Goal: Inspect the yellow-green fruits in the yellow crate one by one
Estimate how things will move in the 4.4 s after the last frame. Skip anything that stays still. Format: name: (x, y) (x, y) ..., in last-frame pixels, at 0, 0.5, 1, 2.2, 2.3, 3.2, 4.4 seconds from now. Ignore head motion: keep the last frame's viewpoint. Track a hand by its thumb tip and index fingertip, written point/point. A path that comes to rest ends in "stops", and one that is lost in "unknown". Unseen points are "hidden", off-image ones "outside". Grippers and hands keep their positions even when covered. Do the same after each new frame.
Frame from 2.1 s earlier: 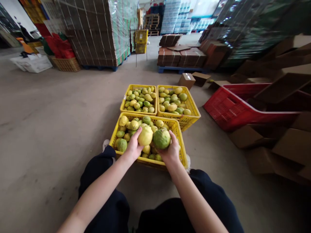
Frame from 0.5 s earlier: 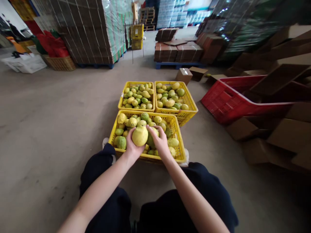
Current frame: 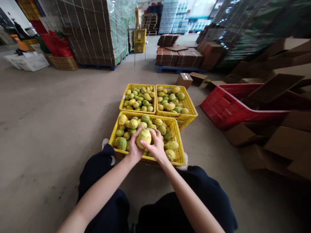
round yellow fruit: (144, 138) (145, 141) (160, 134) (157, 133) (157, 133) (156, 136) (159, 137)
round green fruit: (148, 136) (143, 132) (137, 129) (138, 132) stops
right hand: (139, 141)/(144, 129) (139, 146)/(143, 133) (164, 129)/(160, 126) (161, 128)/(157, 127) (162, 128)/(156, 126) (159, 130)/(155, 128) (162, 130)/(157, 127)

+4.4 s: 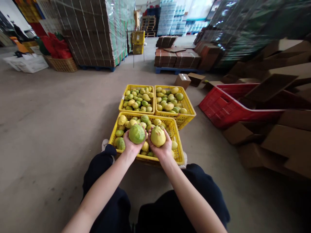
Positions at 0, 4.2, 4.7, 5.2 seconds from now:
round green fruit: (137, 134) (130, 136) (151, 116) (171, 97)
left hand: (131, 129)/(136, 123) (124, 132)/(128, 127) unknown

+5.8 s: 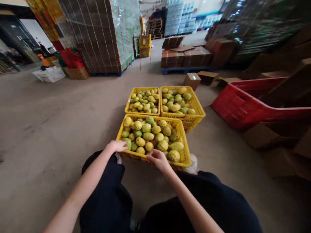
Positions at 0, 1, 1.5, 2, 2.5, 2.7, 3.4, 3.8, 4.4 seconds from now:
large bumpy yellow fruit: (163, 146) (156, 133) (171, 138) (176, 138) (171, 140) (160, 144) (167, 142) (163, 146) (165, 151)
oval light green fruit: hidden hidden hidden hidden (132, 124) (149, 129) (143, 130) (143, 135) (142, 142)
left hand: (126, 135)/(127, 138) (127, 142)/(126, 139) (129, 138)/(127, 139) unknown
right hand: (145, 154)/(150, 158) (157, 131)/(155, 130) (177, 128)/(168, 128) (184, 126)/(177, 127) (178, 128)/(171, 130) (163, 132)/(159, 135) (171, 128)/(163, 131) (166, 130)/(159, 135) (165, 135)/(157, 141)

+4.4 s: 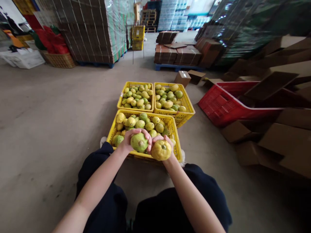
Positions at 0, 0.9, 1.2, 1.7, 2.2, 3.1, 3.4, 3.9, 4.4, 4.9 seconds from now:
large bumpy yellow fruit: (161, 150) (155, 138) (161, 134) (161, 134) (161, 136) (158, 137) (158, 134) (161, 133) (160, 132) (160, 131)
oval light green fruit: (139, 142) (139, 129) (136, 125) (141, 128) (135, 126) (137, 127) (137, 126) (137, 125) (139, 122) (142, 126)
left hand: (142, 128)/(143, 137) (135, 123)/(139, 122) (132, 117)/(140, 118) (138, 122)/(145, 120) (135, 123)/(140, 120) (134, 124)/(142, 121) (132, 123)/(142, 123) (131, 121)/(141, 122) (149, 127)/(136, 116) (147, 132)/(141, 120)
right hand: (162, 133)/(154, 140) (160, 133)/(157, 132) (167, 128)/(160, 126) (167, 128)/(158, 126) (164, 129)/(157, 128) (162, 129)/(155, 129) (162, 129)/(155, 129) (166, 129)/(156, 127) (163, 126)/(162, 126) (151, 133)/(165, 125)

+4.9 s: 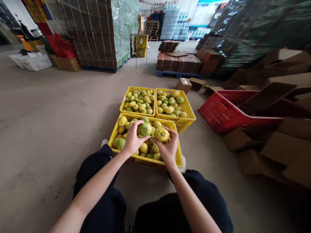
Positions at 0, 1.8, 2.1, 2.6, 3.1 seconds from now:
large bumpy yellow fruit: (161, 135) hidden (156, 140) (152, 138) (148, 137)
oval light green fruit: (144, 129) (144, 135) (142, 137) (139, 136) (135, 135)
left hand: (149, 135)/(144, 124) (147, 129)/(147, 128) (144, 126)/(147, 128) (135, 126)/(139, 128) (133, 125)/(137, 125)

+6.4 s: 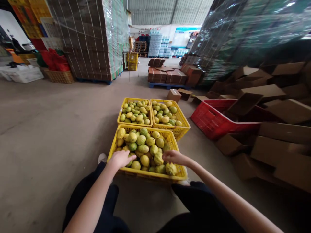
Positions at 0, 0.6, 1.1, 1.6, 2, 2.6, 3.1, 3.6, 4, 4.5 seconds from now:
smooth yellow-green fruit: hidden hidden hidden hidden hidden (176, 141) (177, 152) (198, 153) (203, 153) (200, 153)
left hand: (135, 156)/(129, 155) (140, 160)/(134, 160) (141, 160)/(135, 157) (138, 158)/(133, 154) (133, 154)/(129, 151) (129, 156)/(126, 152) (138, 163)/(139, 162) (136, 160)/(137, 155) (134, 156)/(136, 149) (136, 162)/(137, 151)

